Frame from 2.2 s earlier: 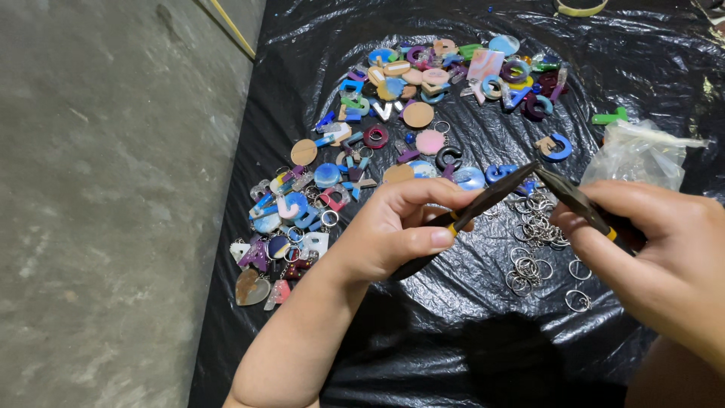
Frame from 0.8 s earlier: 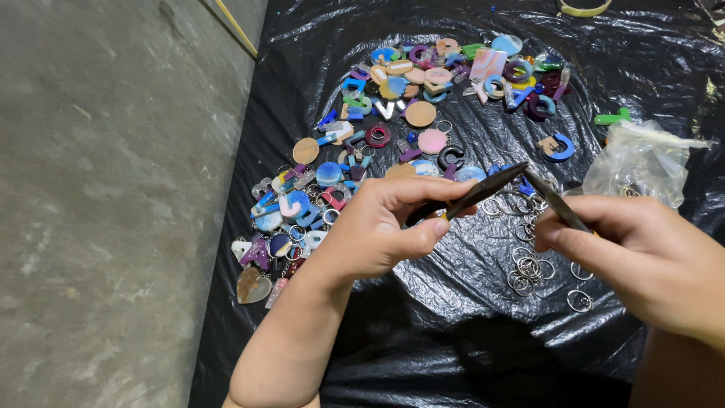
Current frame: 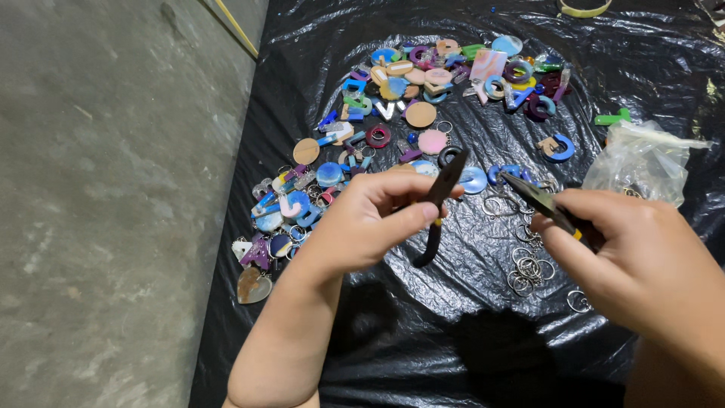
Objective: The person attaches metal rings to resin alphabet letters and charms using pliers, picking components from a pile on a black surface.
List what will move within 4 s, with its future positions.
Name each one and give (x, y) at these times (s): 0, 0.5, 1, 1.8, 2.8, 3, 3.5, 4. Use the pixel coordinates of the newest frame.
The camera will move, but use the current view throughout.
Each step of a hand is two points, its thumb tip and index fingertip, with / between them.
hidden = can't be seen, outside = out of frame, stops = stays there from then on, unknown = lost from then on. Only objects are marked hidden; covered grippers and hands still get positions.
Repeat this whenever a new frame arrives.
small black pliers with yellow collars: (438, 202) (449, 238) stops
dark needle-nose pliers: (549, 207) (658, 130) (633, 144) (610, 155) (680, 133) (678, 133) (617, 150) (616, 149)
pink and blue resin disc: hidden (421, 194) (421, 194) (421, 194) (424, 181) (443, 166) (446, 157) (427, 166)
left hand: (437, 211)/(457, 191) (454, 256)/(444, 257) (449, 258)/(450, 229) (405, 142)/(395, 148) (416, 202)/(424, 164) (436, 185)/(454, 150) (443, 185)/(453, 143) (408, 194)/(411, 167)
right hand: (540, 229)/(552, 246) (647, 166)/(633, 173) (623, 169)/(607, 177) (599, 167)/(618, 204) (664, 161)/(649, 171) (662, 163)/(647, 174) (608, 165)/(599, 180) (604, 164)/(601, 187)

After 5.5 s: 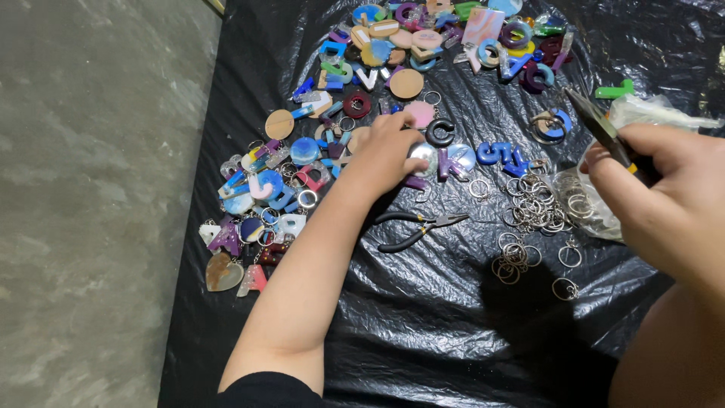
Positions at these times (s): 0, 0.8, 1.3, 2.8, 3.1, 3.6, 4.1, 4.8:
dark needle-nose pliers: (607, 137) (559, 175) (543, 191) (518, 183) (511, 184) (518, 193) (536, 196) (514, 196)
blue and white resin disc: (421, 159) (431, 157) (420, 166) (402, 166) (402, 166) (417, 168) (422, 173) (409, 176)
left hand: (427, 169)/(423, 143) (455, 138)/(452, 116) (457, 150)/(460, 129) (439, 145)/(429, 138) (434, 149)/(423, 140) (448, 153)/(438, 145) (454, 159)/(442, 149) (449, 157)/(433, 146)
right hand: (596, 151)/(611, 188) (549, 189)/(575, 221) (550, 205)/(562, 230) (521, 195)/(526, 188) (511, 198)/(525, 184) (517, 210)/(538, 232) (531, 210)/(535, 203) (521, 218)/(514, 187)

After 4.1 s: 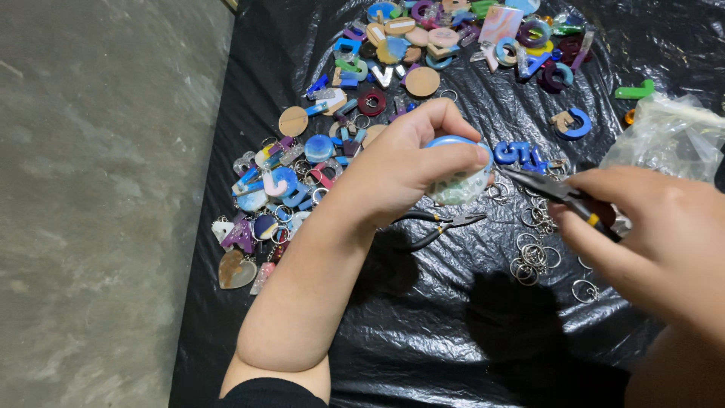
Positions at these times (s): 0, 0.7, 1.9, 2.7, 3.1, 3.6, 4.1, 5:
dark needle-nose pliers: (563, 196) (543, 195) (556, 193) (554, 200) (554, 204) (556, 204) (552, 205) (547, 207)
blue and white resin disc: (458, 170) (453, 171) (449, 187) (447, 189) (449, 188) (452, 190) (462, 194) (463, 196)
left hand: (484, 157)/(471, 146) (484, 154)/(466, 142) (486, 156)/(457, 157) (492, 168)/(467, 160) (496, 171)/(467, 162) (497, 172)/(467, 161) (499, 171)/(472, 157) (498, 161)/(469, 163)
right hand: (559, 210)/(561, 203) (551, 218)/(542, 186) (565, 187)/(554, 147) (554, 189)/(539, 171) (557, 194)/(542, 179) (552, 201)/(540, 184) (552, 200)/(546, 183) (552, 216)/(546, 197)

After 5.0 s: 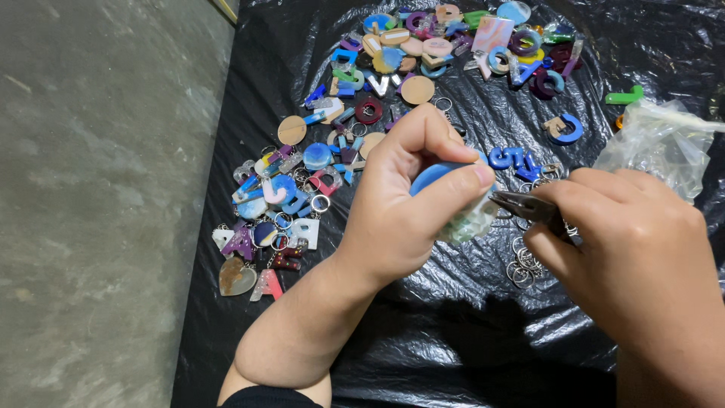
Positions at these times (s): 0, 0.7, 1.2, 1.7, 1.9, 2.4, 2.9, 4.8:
dark needle-nose pliers: (539, 211) (526, 195) (528, 196) (535, 211) (537, 215) (537, 215) (643, 186) hidden
blue and white resin disc: (454, 201) (445, 183) (454, 185) (461, 197) (462, 200) (461, 200) (465, 170) hidden
left hand: (486, 167)/(459, 169) (470, 160)/(430, 162) (480, 169)/(445, 169) (494, 188)/(453, 193) (495, 190)/(455, 196) (495, 189)/(454, 197) (488, 146)/(465, 137) (308, 182)/(309, 166)
right hand: (544, 220)/(538, 201) (516, 215)/(523, 194) (519, 222)/(525, 217) (529, 246)/(548, 253) (528, 244)/(552, 251) (527, 239)/(543, 242) (609, 215)/(593, 200) (687, 147)/(671, 148)

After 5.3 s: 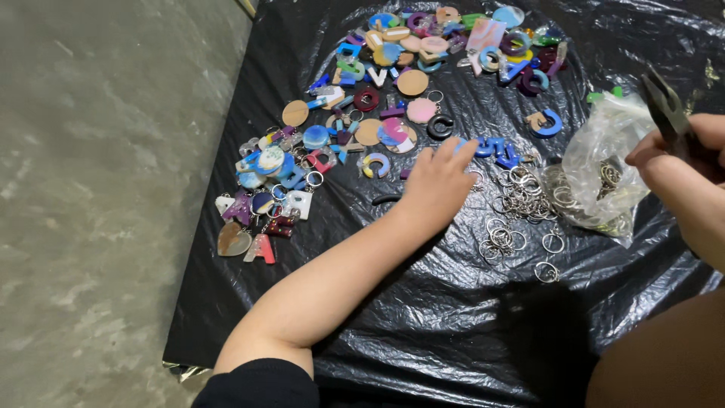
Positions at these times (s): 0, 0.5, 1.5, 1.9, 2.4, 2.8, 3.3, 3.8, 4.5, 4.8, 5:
dark needle-nose pliers: (671, 119) (672, 124) (631, 136) (608, 141) (608, 140) (618, 136) (676, 120) (529, 212) (512, 233) (514, 237) (518, 246)
left hand: (460, 185)/(464, 187) (456, 176)/(454, 171) (459, 182)/(465, 177) (466, 183)/(469, 174) (457, 180)/(454, 181) (455, 180)/(459, 176) (469, 166)/(473, 168) (475, 178)/(479, 181) (478, 183)/(485, 189) (479, 181)/(489, 179) (485, 190)/(490, 186)
right hand: (644, 159)/(632, 164) (640, 163)/(629, 167) (608, 159)/(599, 168) (590, 161)/(588, 180) (590, 165)/(586, 175) (598, 162)/(590, 169) (618, 157)/(604, 157) (513, 220)/(511, 221) (502, 247)/(492, 244) (500, 254)/(486, 265) (501, 263)/(488, 279)

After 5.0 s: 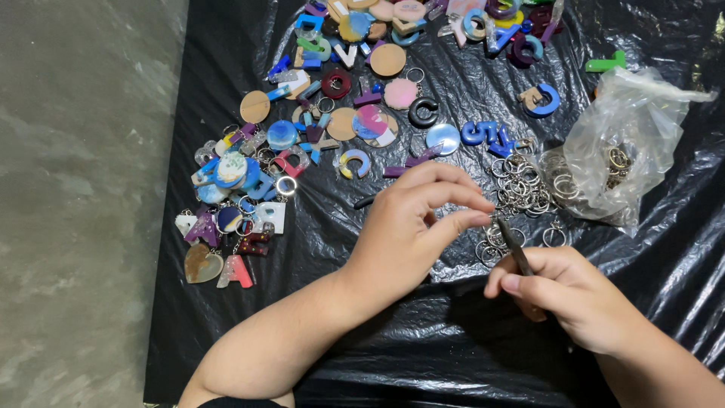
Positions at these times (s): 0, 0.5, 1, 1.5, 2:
dark needle-nose pliers: (520, 258) (528, 269) (517, 272) (516, 282) (523, 266)
left hand: (485, 214)/(491, 209) (501, 228)/(500, 222) (489, 235)/(490, 234) (485, 245)/(484, 239) (485, 247)/(483, 240)
right hand: (503, 280)/(489, 296) (515, 296)/(503, 318) (502, 297)/(490, 318) (503, 308)/(487, 322) (512, 272)/(505, 261)

